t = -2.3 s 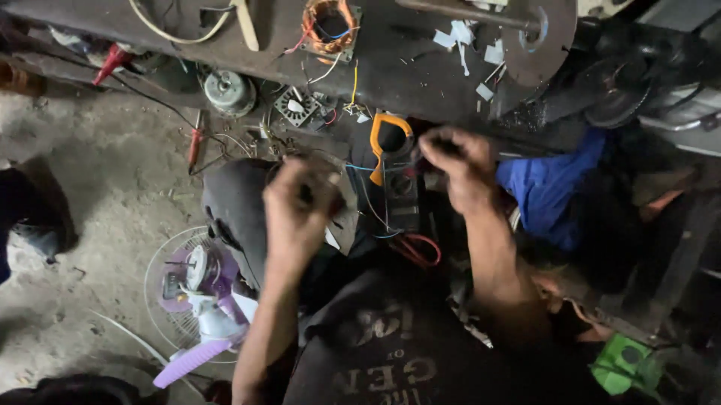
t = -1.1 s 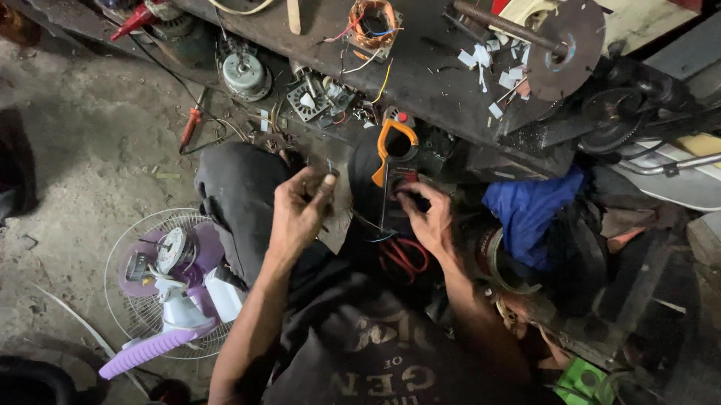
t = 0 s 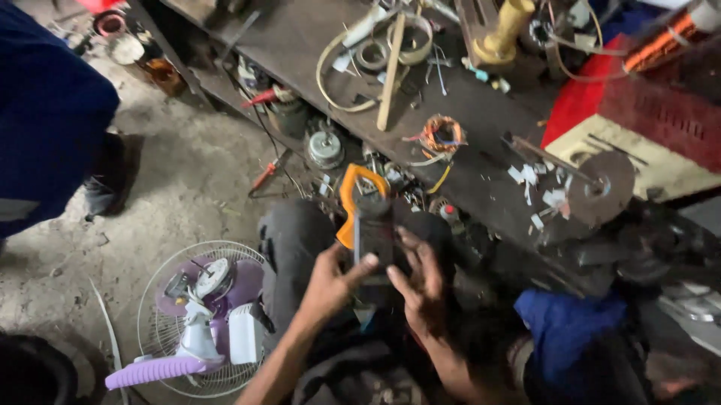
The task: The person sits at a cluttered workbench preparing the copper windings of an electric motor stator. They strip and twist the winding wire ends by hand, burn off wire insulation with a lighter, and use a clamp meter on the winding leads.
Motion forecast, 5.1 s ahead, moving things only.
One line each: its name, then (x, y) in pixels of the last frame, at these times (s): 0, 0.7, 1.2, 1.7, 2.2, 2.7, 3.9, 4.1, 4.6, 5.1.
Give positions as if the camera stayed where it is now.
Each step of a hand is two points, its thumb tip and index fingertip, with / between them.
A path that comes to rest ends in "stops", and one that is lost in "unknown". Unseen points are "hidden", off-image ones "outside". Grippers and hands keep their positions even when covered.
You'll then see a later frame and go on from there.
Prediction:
clamp meter with orange jaws: (372, 234) (343, 83) stops
lighter: hidden hidden hidden hidden (496, 133) (493, 194) (447, 213) (448, 216) (439, 213) (437, 214)
yellow stator lead wire: (442, 178) (442, 178) (442, 178) (442, 178) (442, 178) (442, 178) (441, 163) (442, 158) (446, 164) (444, 165)
left hand: (371, 264)/(368, 253) (328, 83)/(330, 102) (305, 66)/(300, 69) (366, 217)/(361, 216) (396, 198)/(400, 189) (429, 191)/(428, 172) (442, 184)/(437, 192) (445, 180)/(442, 187) (446, 183)/(443, 187) (442, 186)/(442, 188)
right hand: (393, 275)/(401, 241) (411, 276)/(410, 267) (411, 263)/(409, 256) (441, 195)/(442, 194) (485, 137)/(500, 122) (497, 192)/(490, 175) (442, 192)/(443, 208) (482, 198)/(446, 210) (454, 202)/(433, 208) (451, 199)/(431, 205)

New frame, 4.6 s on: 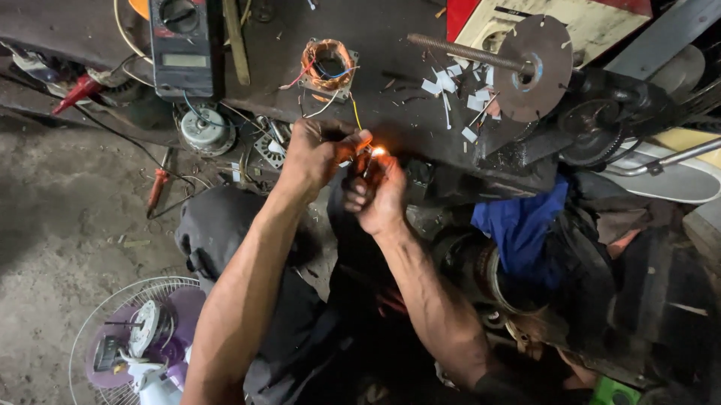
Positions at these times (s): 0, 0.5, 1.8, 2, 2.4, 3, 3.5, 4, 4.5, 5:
lighter: (370, 169) (368, 170) (368, 170) (368, 170) (368, 172) (368, 171) (369, 172) (413, 178) (381, 168) (380, 160)
right hand: (381, 151)/(361, 166) (377, 150)/(358, 164) (376, 155)/(359, 167) (375, 154)/(358, 167) (376, 154)/(360, 167) (372, 155)/(359, 168) (376, 156)/(358, 168) (385, 167)/(400, 159) (372, 156)/(367, 149) (371, 158)/(374, 157)

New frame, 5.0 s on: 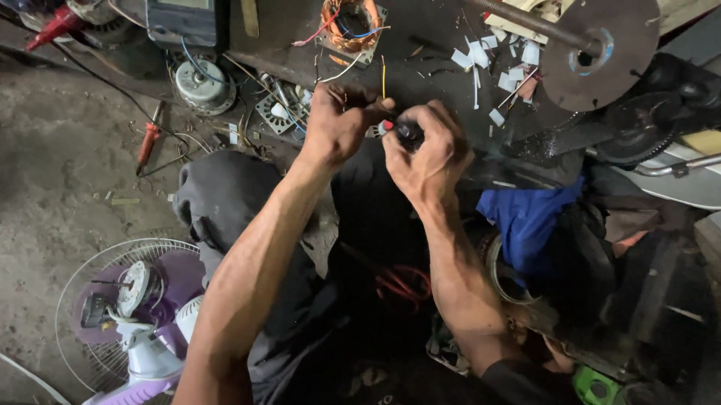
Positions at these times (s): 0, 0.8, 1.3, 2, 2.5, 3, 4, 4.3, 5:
lighter: (408, 133) (460, 146) (448, 54) stops
yellow stator lead wire: (384, 80) (383, 76) (374, 78) (391, 80) (392, 78) (369, 79) (363, 72) (379, 75) (372, 75)
thin blue test lead wire: (194, 61) (193, 56) (187, 63) (189, 62) (384, 107) (276, 152) hidden hidden hidden
left hand: (390, 104)/(385, 112) (385, 102)/(379, 114) (378, 106)/(376, 113) (363, 120)/(371, 118) (378, 119)/(380, 120) (378, 114)/(382, 109) (362, 150)/(374, 108) (380, 122)/(391, 100) (374, 105)/(394, 107)
right hand: (395, 130)/(400, 129) (427, 138)/(433, 134) (429, 94)/(436, 100) (403, 118)/(402, 113) (405, 120)/(403, 115) (405, 112)/(400, 113) (410, 109)/(401, 105) (423, 108)/(421, 101) (408, 109)/(404, 118)

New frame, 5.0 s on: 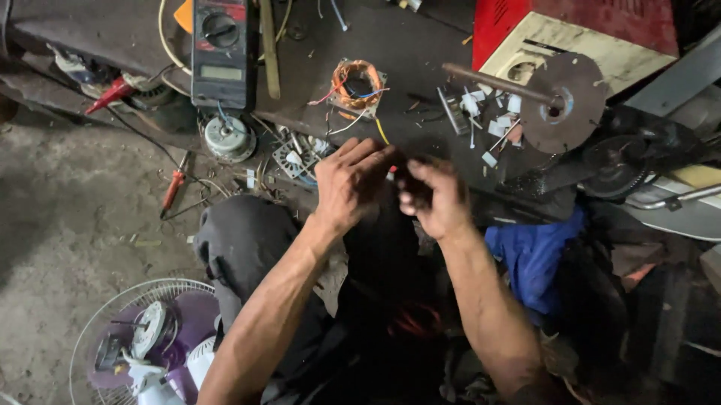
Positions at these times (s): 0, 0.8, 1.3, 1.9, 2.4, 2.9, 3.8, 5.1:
flat wooden stick: (269, 48) (269, 48) (269, 48) (269, 48) (329, 93) (391, 139) (406, 146) (412, 148)
thin blue test lead wire: hidden hidden (387, 159) (258, 169) stops
left hand: (384, 158)/(400, 159) (377, 158)/(393, 163) (365, 163)/(368, 165) (340, 175)/(351, 165) (338, 163)/(337, 165) (337, 164)/(343, 169) (341, 160)/(349, 175) (350, 157)/(356, 167)
right hand: (413, 159)/(410, 167) (408, 168)/(409, 162) (399, 167)/(405, 166) (329, 77)/(322, 63) unknown

